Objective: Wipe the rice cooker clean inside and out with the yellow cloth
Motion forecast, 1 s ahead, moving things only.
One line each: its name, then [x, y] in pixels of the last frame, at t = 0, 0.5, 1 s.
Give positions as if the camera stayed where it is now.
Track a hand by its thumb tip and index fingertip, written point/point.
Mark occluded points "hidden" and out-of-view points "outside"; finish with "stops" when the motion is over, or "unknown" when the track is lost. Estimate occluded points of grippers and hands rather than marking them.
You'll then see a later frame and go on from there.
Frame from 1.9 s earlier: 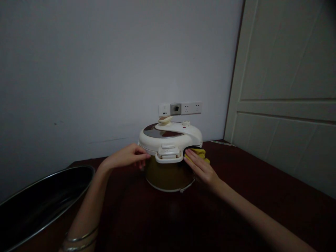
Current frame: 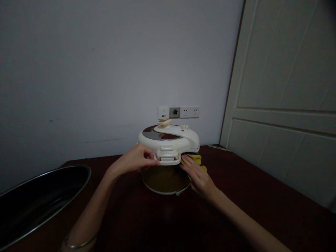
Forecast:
yellow cloth: [194, 161] [196, 153] [196, 154]
right hand: [191, 173]/[181, 164] [195, 168]/[182, 159] [194, 166]/[181, 159]

